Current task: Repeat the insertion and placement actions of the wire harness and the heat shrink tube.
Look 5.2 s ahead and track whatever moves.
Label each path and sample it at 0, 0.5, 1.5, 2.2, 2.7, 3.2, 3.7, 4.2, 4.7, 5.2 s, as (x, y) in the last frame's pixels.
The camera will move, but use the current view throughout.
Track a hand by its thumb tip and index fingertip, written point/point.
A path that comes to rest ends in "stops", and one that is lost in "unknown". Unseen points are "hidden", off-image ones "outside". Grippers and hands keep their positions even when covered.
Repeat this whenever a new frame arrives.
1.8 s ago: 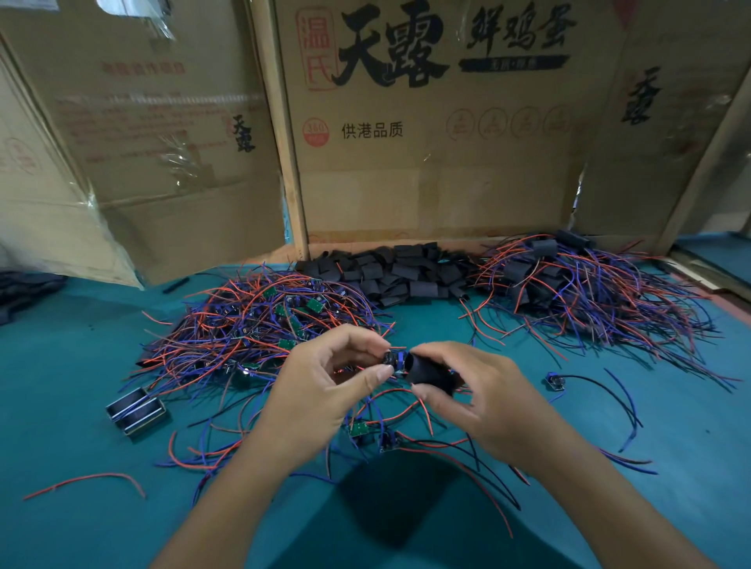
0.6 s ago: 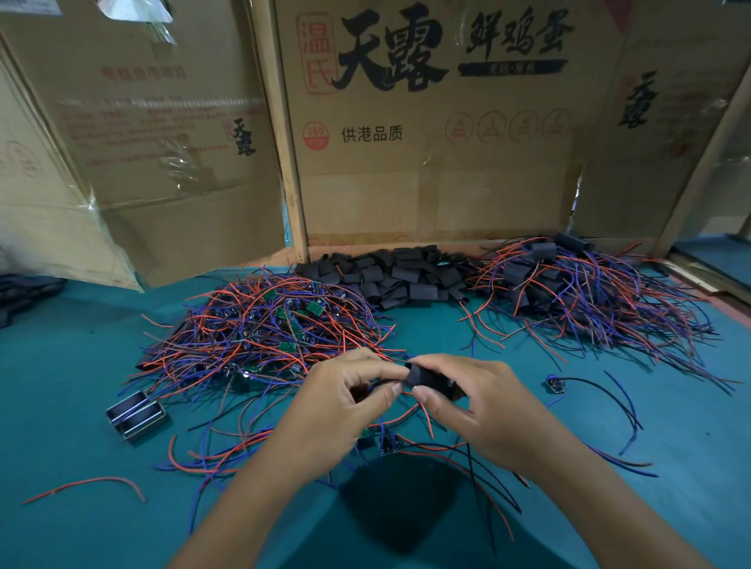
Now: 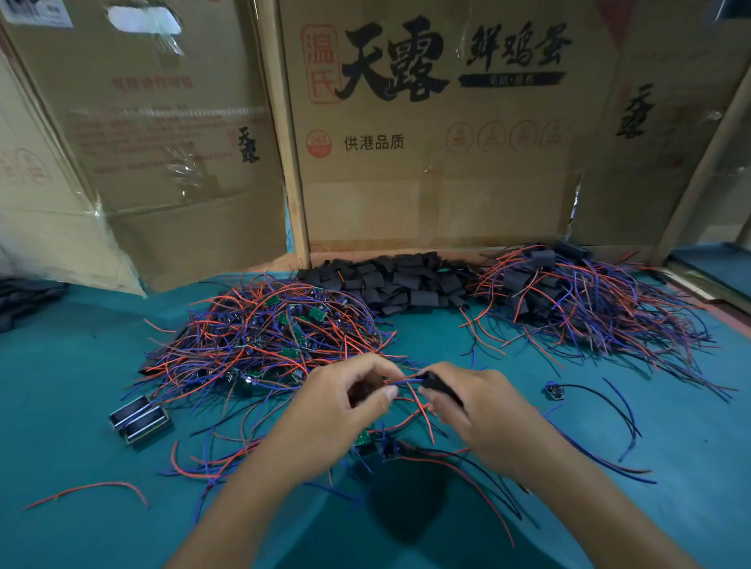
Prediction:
black heat shrink tube: (439, 386) (560, 202) hidden hidden hidden hidden hidden hidden hidden hidden
circuit board wire harness: (422, 380) (552, 202) hidden hidden hidden hidden hidden hidden hidden hidden
black heat shrink tube: hidden hidden (398, 383) (438, 373) (435, 378) (434, 383) (442, 378) (433, 378) (414, 409) (417, 402)
circuit board wire harness: hidden hidden hidden hidden hidden hidden (310, 252) (288, 297) (292, 294) (297, 294)
left hand: (395, 390)/(406, 384) (380, 381)/(379, 390) (415, 407)/(396, 352) (314, 306)/(328, 301) (322, 311)/(332, 302) (327, 313)/(326, 301) (315, 257)/(313, 261) (293, 301)/(297, 306) (298, 300)/(300, 306) (305, 301)/(305, 308)
right hand: (424, 388)/(422, 388) (559, 210)/(569, 203) (394, 370)/(396, 397) (438, 365)/(421, 376) (430, 363)/(417, 382) (435, 371)/(417, 389) (438, 362)/(425, 378) (421, 401)/(423, 381) (397, 415)/(416, 404) (397, 406)/(416, 399)

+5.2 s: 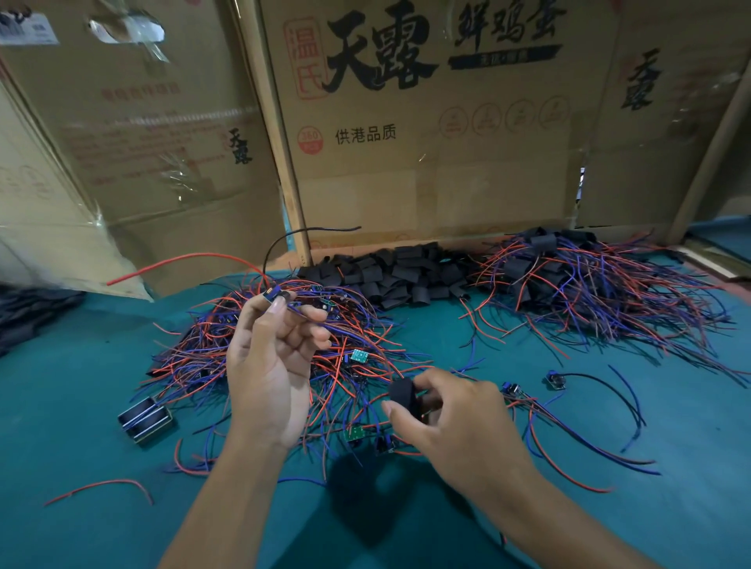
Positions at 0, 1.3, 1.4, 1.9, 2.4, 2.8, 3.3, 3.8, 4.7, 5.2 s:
black heat shrink tube: (405, 397) (407, 390) (405, 390) (408, 377) (427, 364) (426, 365) (423, 366) (423, 368) (432, 358) (531, 242)
circuit board wire harness: (276, 294) (279, 299) (277, 300) (333, 313) (403, 345) (403, 358) (400, 364) (405, 364) (415, 355) (522, 240)
left hand: (285, 301)/(284, 308) (284, 307)/(287, 308) (280, 306)/(285, 307) (343, 319)/(344, 320) (401, 347)/(409, 351) (402, 361)/(398, 365) (396, 365)/(393, 369) (405, 367)/(401, 372) (395, 373)/(399, 375) (406, 376)/(399, 385)
right hand: (383, 402)/(405, 394) (389, 396)/(401, 382) (389, 398)/(402, 382) (391, 391)/(400, 366) (412, 373)/(411, 344) (414, 378)/(413, 346) (412, 382)/(411, 348) (409, 381)/(407, 347) (425, 369)/(419, 342) (539, 249)/(547, 240)

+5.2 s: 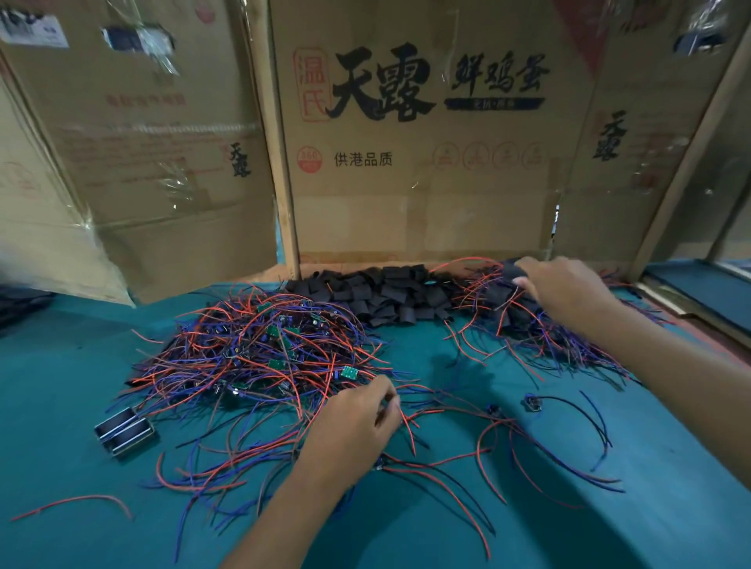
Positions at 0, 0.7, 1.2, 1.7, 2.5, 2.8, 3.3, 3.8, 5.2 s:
black heat shrink tube: (514, 272) (555, 267) stops
black heat shrink tube: hidden hidden (405, 389) (415, 407) (424, 403) (436, 388) (472, 354) (461, 367) (410, 401)
circuit board wire harness: hidden hidden hidden hidden hidden hidden (330, 299) (325, 326) (289, 319)
left hand: (399, 394)/(391, 403) (397, 393)/(388, 399) (424, 409)/(407, 368) (421, 423)/(415, 387) (404, 395)/(399, 385) (350, 376)/(353, 353) (335, 311)/(339, 290) (327, 326)/(340, 326) (290, 318)/(307, 313)
right hand: (521, 280)/(529, 272) (398, 328)/(402, 303) (392, 368)/(403, 375) (416, 413)/(401, 393) (409, 417)/(410, 398) (422, 401)/(424, 378) (458, 362)/(468, 348) (447, 374)/(454, 364) (409, 420)/(392, 392)

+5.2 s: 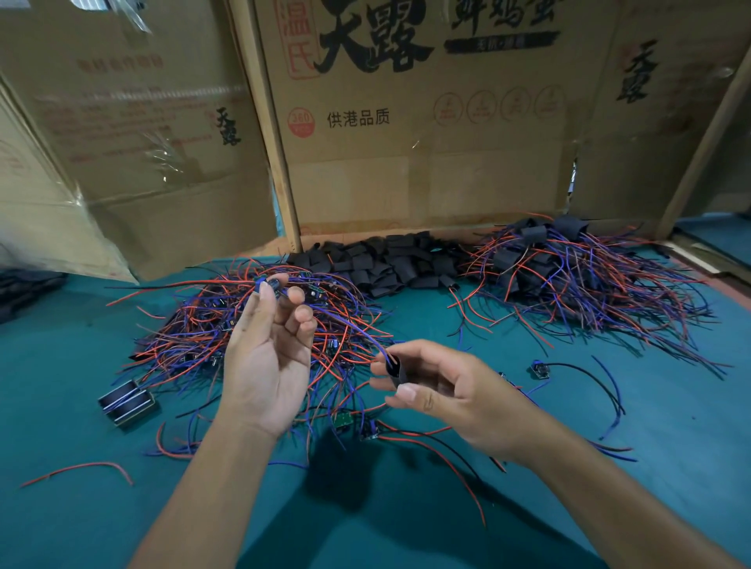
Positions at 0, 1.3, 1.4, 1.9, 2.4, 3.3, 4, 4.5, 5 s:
black heat shrink tube: (399, 368) (426, 350) (423, 351) (411, 362) (415, 352) (435, 352) (419, 355) (429, 353) (424, 358)
circuit board wire harness: (269, 286) (293, 284) (294, 282) (288, 285) (337, 307) (393, 334) (400, 350) stops
left hand: (270, 285)/(288, 279) (299, 291)/(315, 285) (300, 290)/(319, 283) (291, 288)/(310, 272) (352, 313)/(353, 308) (383, 333)/(380, 338) (399, 338)/(385, 353) (402, 345)/(397, 364) (404, 348)/(397, 373)
right hand: (396, 388)/(381, 360) (413, 363)/(417, 335) (410, 366)/(412, 338) (413, 369)/(398, 363) (402, 366)/(401, 347) (415, 361)/(408, 337) (410, 373)/(402, 336) (414, 365)/(407, 337) (412, 373)/(404, 340)

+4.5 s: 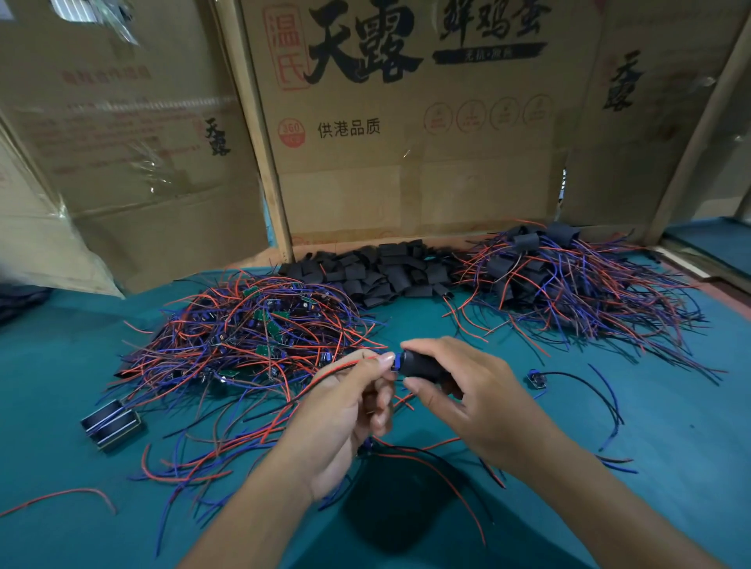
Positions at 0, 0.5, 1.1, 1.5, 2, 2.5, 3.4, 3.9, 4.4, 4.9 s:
black heat shrink tube: (424, 366) (419, 371) (411, 377) (412, 392) (412, 397) (520, 209) hidden hidden hidden hidden
circuit board wire harness: (399, 363) (397, 368) (395, 374) (398, 385) (399, 390) (515, 209) hidden hidden hidden hidden
black heat shrink tube: hidden hidden hidden hidden hidden hidden hidden (466, 308) (480, 271) (399, 284)
wire harness with black sleeve: hidden hidden hidden hidden hidden hidden hidden (465, 343) (472, 329) (472, 329)
left hand: (396, 359)/(391, 378) (398, 362)/(391, 388) (399, 378)/(393, 383) (400, 387)/(392, 387) (403, 387)/(390, 396) (381, 368)/(368, 375) (362, 360)/(347, 355) (386, 373)/(368, 336) (381, 369)/(373, 364) (390, 369)/(357, 313)
right hand: (408, 379)/(401, 350) (406, 387)/(398, 353) (397, 387)/(390, 358) (406, 409)/(385, 367) (401, 406)/(387, 371) (537, 224)/(540, 215) (426, 277)/(421, 283) (487, 300)/(477, 313) (493, 271)/(485, 273) (418, 280)/(416, 291)

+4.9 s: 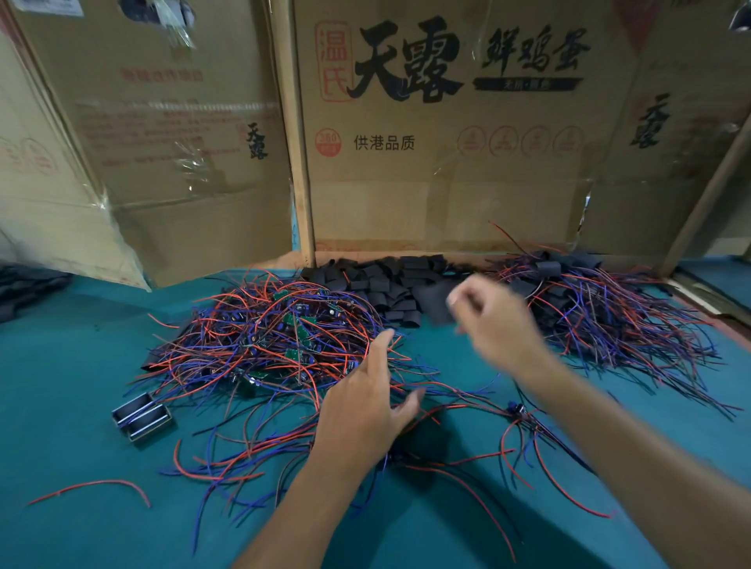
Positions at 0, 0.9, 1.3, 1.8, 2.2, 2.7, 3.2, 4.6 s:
black heat shrink tube: (435, 302) (451, 367) (450, 368) (450, 371) (451, 374) (426, 390) (403, 411) (432, 370)
circuit board wire harness: hidden hidden (287, 278) (285, 217) (332, 283) (324, 308) (313, 312) (387, 339)
left hand: (424, 384)/(394, 327) (286, 287)/(277, 295) (296, 284)/(284, 275) (290, 213)/(285, 220) (329, 275)/(348, 275) (337, 314)/(332, 292) (326, 311)/(321, 299) (395, 336)/(398, 321)
right hand: (453, 298)/(453, 309) (452, 365)/(448, 355) (450, 366)/(446, 356) (449, 366)/(445, 360) (449, 370)/(446, 362) (422, 408)/(413, 378) (402, 430)/(389, 394) (423, 388)/(427, 357)

